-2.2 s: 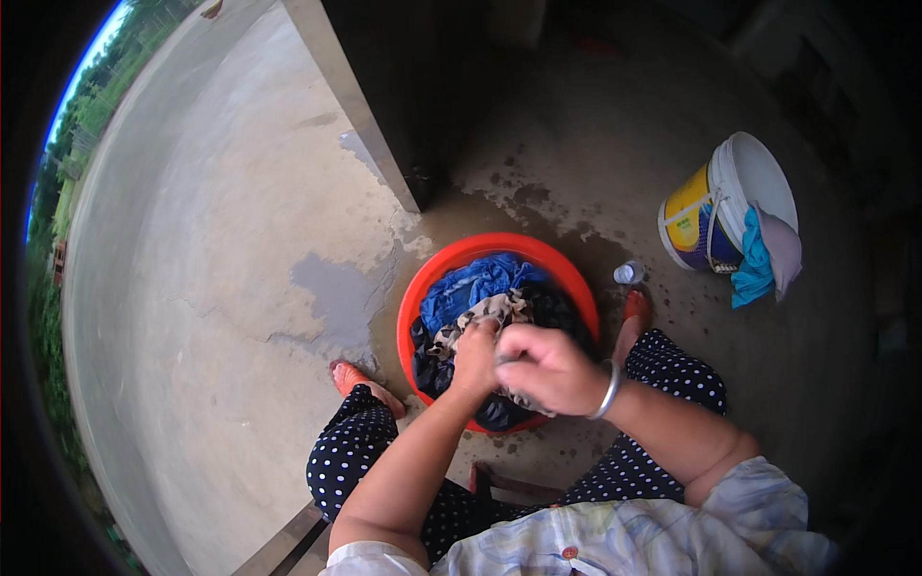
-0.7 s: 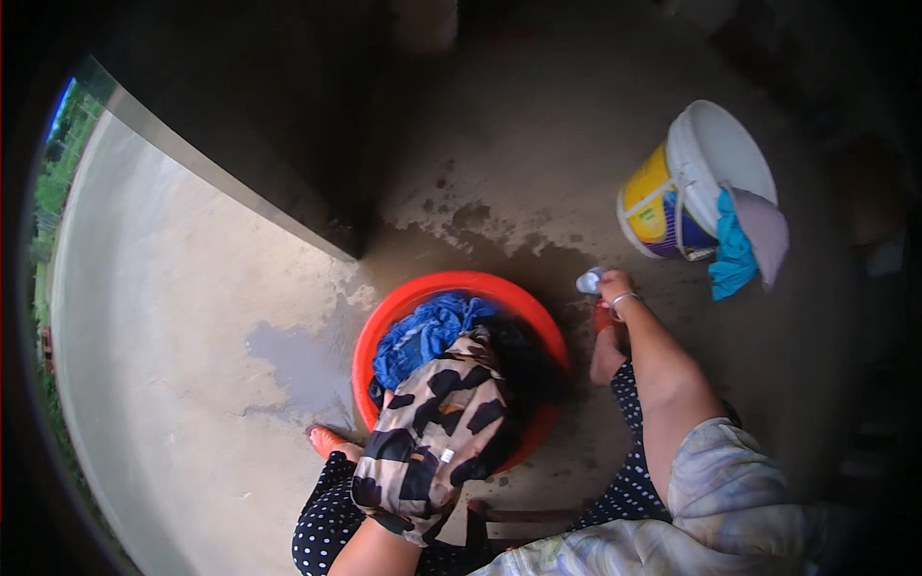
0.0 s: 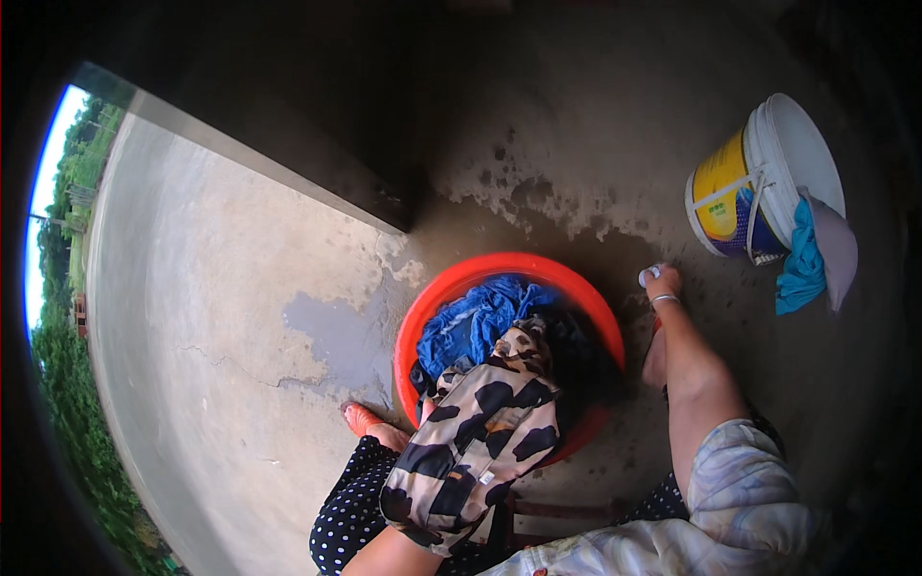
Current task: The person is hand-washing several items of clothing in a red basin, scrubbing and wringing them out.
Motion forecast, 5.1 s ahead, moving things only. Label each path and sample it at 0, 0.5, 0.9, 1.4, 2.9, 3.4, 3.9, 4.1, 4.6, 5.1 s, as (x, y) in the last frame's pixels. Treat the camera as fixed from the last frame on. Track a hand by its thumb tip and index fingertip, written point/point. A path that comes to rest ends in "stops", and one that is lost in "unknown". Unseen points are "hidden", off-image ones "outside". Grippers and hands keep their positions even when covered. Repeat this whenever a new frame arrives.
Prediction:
beige and black patterned garment: (473, 438) (460, 457) (437, 417) (459, 464) (453, 433) (476, 417) (553, 379) (515, 440) (473, 402) (502, 439)
left hand: (488, 345)/(543, 328) (426, 383)/(494, 375) (393, 372)/(464, 345) (427, 434)/(506, 402) (388, 388)/(434, 350) (418, 367)/(459, 382) (437, 394)/(468, 404) (445, 437)/(487, 422) (411, 431)/(414, 378) (459, 366)/(500, 365)
right hand: (653, 272)/(662, 269) (461, 400)/(471, 399) (443, 466)/(432, 454) (507, 368)/(489, 362) (427, 535)/(418, 479) (476, 423)/(480, 403) (467, 395)/(487, 400) (504, 350)/(522, 373) (531, 388)/(512, 355) (451, 386)/(470, 390)

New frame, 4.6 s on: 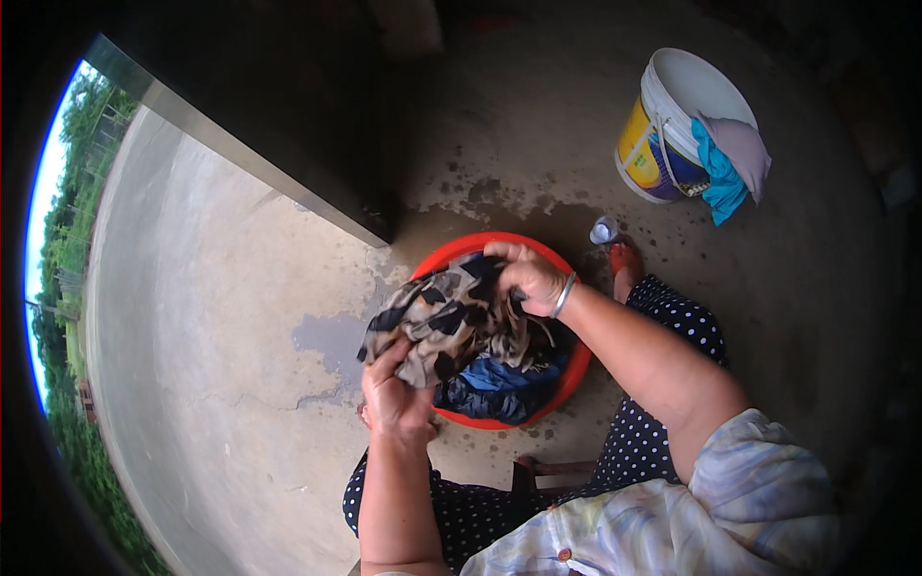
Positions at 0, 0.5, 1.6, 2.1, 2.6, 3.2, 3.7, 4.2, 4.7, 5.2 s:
beige and black patterned garment: (449, 317) (486, 364) (434, 335) (436, 339) (445, 339) (443, 338) (445, 340) (448, 356) (462, 327) (478, 330)
left hand: (406, 345)/(402, 307) (438, 313)/(470, 306) (412, 323)/(433, 320) (416, 322)/(429, 336) (417, 325)/(431, 331) (415, 325)/(427, 337) (418, 323)/(429, 339) (415, 321)/(432, 318) (419, 331)/(430, 320) (405, 338)/(425, 349)
right hand: (491, 299)/(471, 278) (433, 318)/(449, 324) (466, 427)/(425, 410) (481, 430)/(438, 420) (488, 436)/(444, 425) (490, 435)/(448, 424) (487, 436)/(448, 423) (469, 417)/(426, 323) (468, 321)/(440, 295) (422, 372)/(435, 362)

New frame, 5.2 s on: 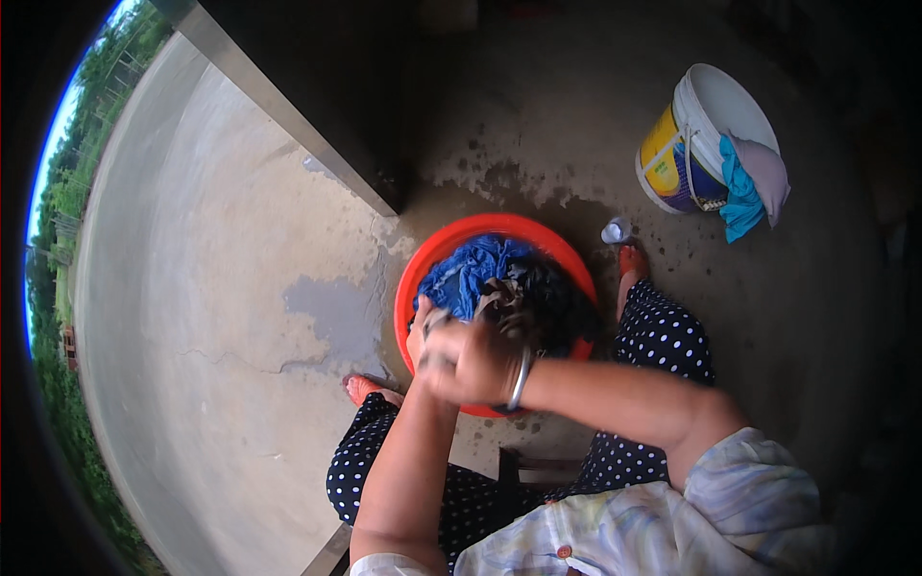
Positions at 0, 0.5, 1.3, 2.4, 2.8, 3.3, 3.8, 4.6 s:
beige and black patterned garment: (493, 310) (490, 298) (448, 336) (525, 309) (490, 340) (515, 317) (488, 340) (506, 347)
left hand: (414, 309)/(435, 322) (427, 286)/(481, 266) (447, 319)/(471, 305) (454, 310)/(472, 298) (444, 311)/(479, 301) (460, 343)/(471, 335) (495, 354)/(511, 342) (470, 357)/(490, 343)
right hand: (430, 347)/(444, 337) (474, 275)/(471, 264) (451, 324)/(459, 326) (441, 332)/(452, 333) (460, 290)/(471, 295) (545, 299)/(526, 272) (486, 348)/(501, 350) (557, 329)/(540, 307)

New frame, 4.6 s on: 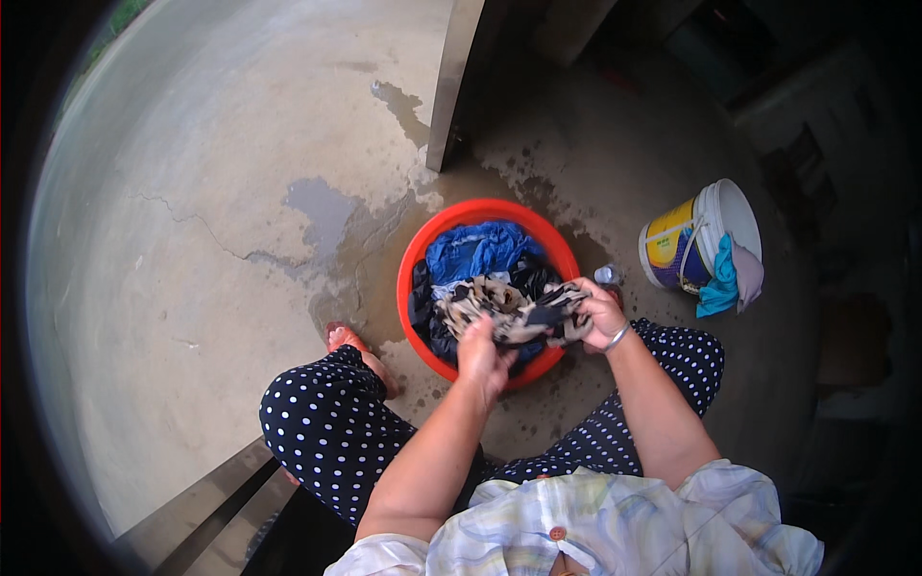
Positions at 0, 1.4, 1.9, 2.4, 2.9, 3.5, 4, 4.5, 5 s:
beige and black patterned garment: (516, 312) (531, 293) (493, 296) (521, 296) (509, 289) (507, 302) (505, 306) (509, 306) (525, 338)
left hand: (479, 309)/(495, 306) (503, 298)/(516, 299) (507, 292)/(522, 296) (481, 281)/(504, 277) (501, 318)/(519, 290) (502, 328)/(515, 310) (501, 328)/(518, 310) (482, 301)/(518, 295) (490, 286)/(548, 284)
right hand: (571, 310)/(559, 288) (564, 311)/(555, 282) (517, 307)/(525, 320) (546, 306)/(547, 306) (587, 278)/(582, 276) (597, 288)/(598, 286) (610, 268)/(612, 274) (491, 352)/(496, 348) (511, 316)/(513, 308)

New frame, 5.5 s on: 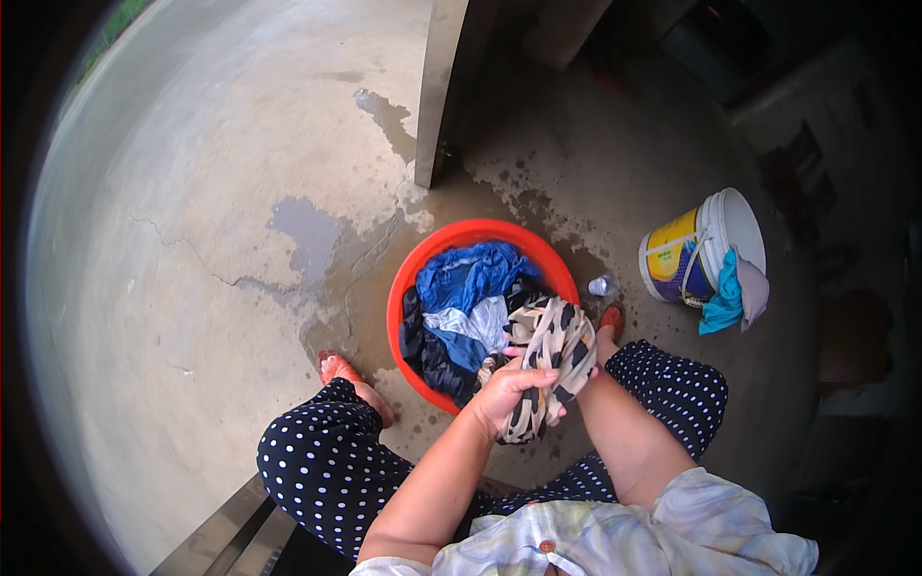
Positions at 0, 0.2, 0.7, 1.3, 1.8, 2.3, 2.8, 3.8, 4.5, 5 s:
beige and black patterned garment: (547, 353) (541, 347) (532, 377) (537, 311) (481, 329) (497, 338) (515, 347) (513, 363) (504, 347) (477, 343)
left hand: (548, 373)/(562, 350) (524, 376)/(546, 353) (510, 337)/(532, 340) (508, 323)/(506, 315) (476, 326)/(505, 323) (482, 324)/(495, 330) (490, 318)/(531, 313) (498, 336)/(515, 333) (486, 329)/(488, 307) (453, 347)/(470, 338)
right hand: (580, 291)/(524, 305) (586, 272)/(553, 271) (512, 308)/(525, 322) (549, 261)/(548, 266) (477, 343)/(493, 350) (571, 319)/(581, 303) (544, 275)/(540, 291) (503, 334)/(512, 345) (532, 369)/(516, 347) (464, 380)/(480, 381)

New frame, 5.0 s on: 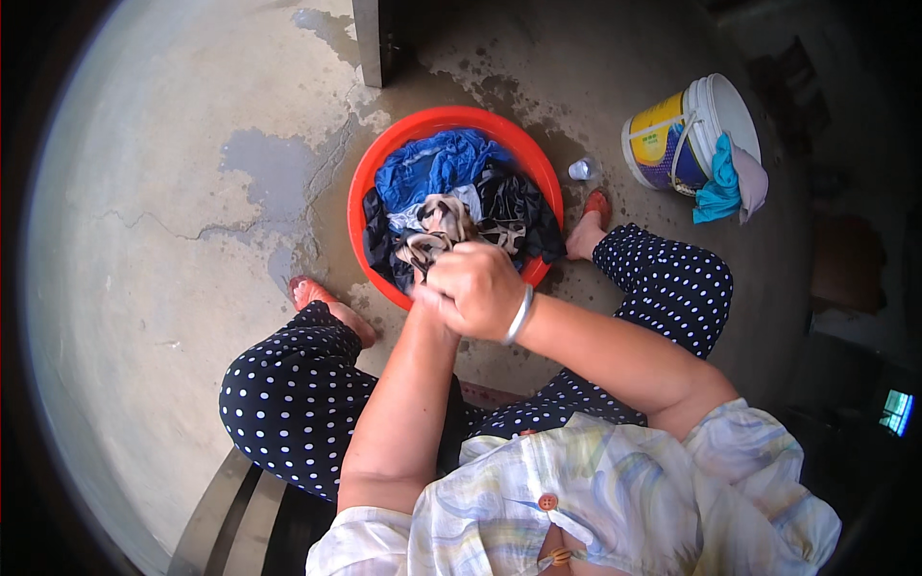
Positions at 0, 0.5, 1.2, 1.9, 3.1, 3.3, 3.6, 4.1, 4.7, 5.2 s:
beige and black patterned garment: (444, 235) (481, 248) (477, 249) (493, 247) (465, 239) (451, 223) (497, 223) (471, 243) (504, 262) (495, 264)
left hand: (420, 244)/(437, 232) (431, 204)/(443, 199) (454, 235)/(452, 193) (457, 217)/(481, 210) (458, 219)/(479, 213) (466, 219)/(471, 225) (551, 271)/(544, 263) (430, 225)/(447, 208) (478, 223)/(498, 228) (467, 214)/(488, 218)
right hand: (431, 278)/(450, 277) (500, 273)/(486, 243) (494, 302)/(464, 255) (463, 208)/(472, 214) (458, 205)/(471, 220) (469, 248)/(479, 251) (512, 217)/(501, 184) (473, 249)/(456, 215) (490, 209)/(491, 216) (501, 252)/(488, 227)

